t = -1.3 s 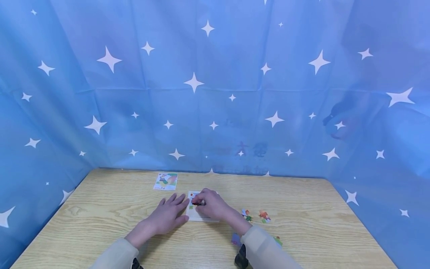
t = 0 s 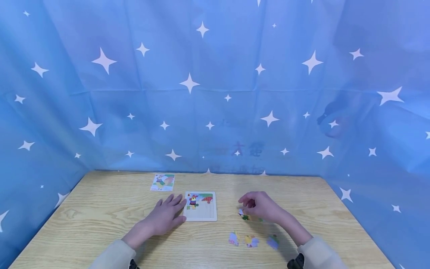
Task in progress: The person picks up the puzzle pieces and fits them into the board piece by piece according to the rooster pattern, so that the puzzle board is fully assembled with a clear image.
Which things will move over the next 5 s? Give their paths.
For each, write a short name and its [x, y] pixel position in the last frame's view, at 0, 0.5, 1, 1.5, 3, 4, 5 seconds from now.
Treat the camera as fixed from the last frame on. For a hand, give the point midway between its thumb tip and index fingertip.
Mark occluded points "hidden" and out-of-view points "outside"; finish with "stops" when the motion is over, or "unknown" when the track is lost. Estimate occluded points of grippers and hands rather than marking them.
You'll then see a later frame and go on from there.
green rooster body puzzle piece: [243, 214] [243, 214] [243, 214] [244, 214] [219, 204] [199, 203] [198, 204]
right hand: [246, 208] [249, 214] [247, 214] [248, 215] [224, 200] [204, 200] [205, 203]

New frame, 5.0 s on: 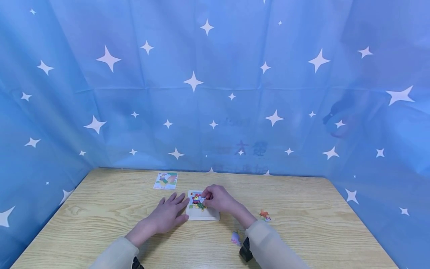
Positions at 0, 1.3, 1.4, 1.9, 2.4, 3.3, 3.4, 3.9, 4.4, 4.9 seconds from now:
orange rooster tail puzzle piece: [265, 215] [265, 215] [265, 215] [265, 215] [265, 215] [266, 215] [266, 215] [266, 214] [265, 216] [254, 211]
right hand: [208, 202] [208, 203] [207, 202] [228, 192] [254, 198] [269, 214] [269, 215] [271, 217] [271, 215] [261, 209]

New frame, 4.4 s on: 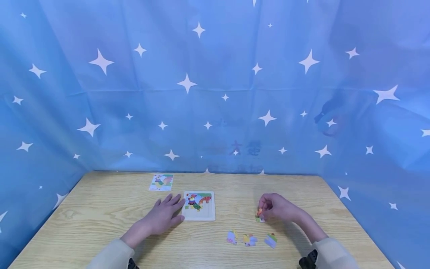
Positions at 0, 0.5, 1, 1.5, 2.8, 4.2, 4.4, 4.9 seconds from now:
orange rooster tail puzzle piece: [259, 214] [249, 210] [233, 206] [219, 203] [205, 204] stops
right hand: [265, 214] [256, 208] [238, 204] [225, 201] [210, 202] [207, 202] [207, 203] [210, 202]

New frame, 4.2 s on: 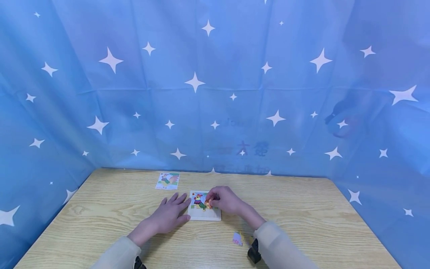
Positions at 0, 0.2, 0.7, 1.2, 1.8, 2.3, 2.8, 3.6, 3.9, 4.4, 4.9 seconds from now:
right hand: [213, 203] [213, 203] [216, 202] [220, 202] [217, 201] [223, 201] [239, 221] [241, 237] stops

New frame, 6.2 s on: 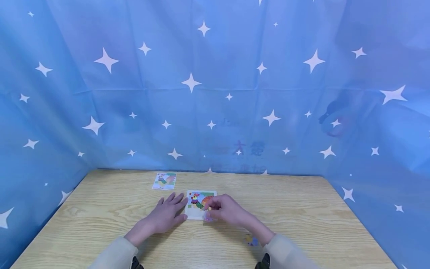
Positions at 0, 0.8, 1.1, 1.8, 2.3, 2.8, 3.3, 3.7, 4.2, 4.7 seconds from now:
lavender and pink corner puzzle piece: [208, 215] [193, 210] stops
right hand: [211, 214] [197, 208] [196, 208] [197, 208] [196, 209] [195, 209] [196, 209] [197, 209] [197, 210] [204, 206]

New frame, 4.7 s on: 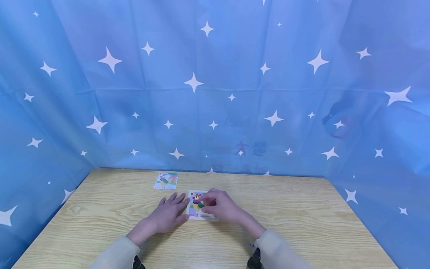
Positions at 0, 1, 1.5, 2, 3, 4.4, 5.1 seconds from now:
yellow and lavender puzzle piece: [253, 244] [253, 244] [254, 241] [254, 240] [250, 239] [209, 210] [202, 211]
right hand: [205, 206] [253, 229] [258, 237] [258, 240] [256, 240] [215, 209] [208, 210]

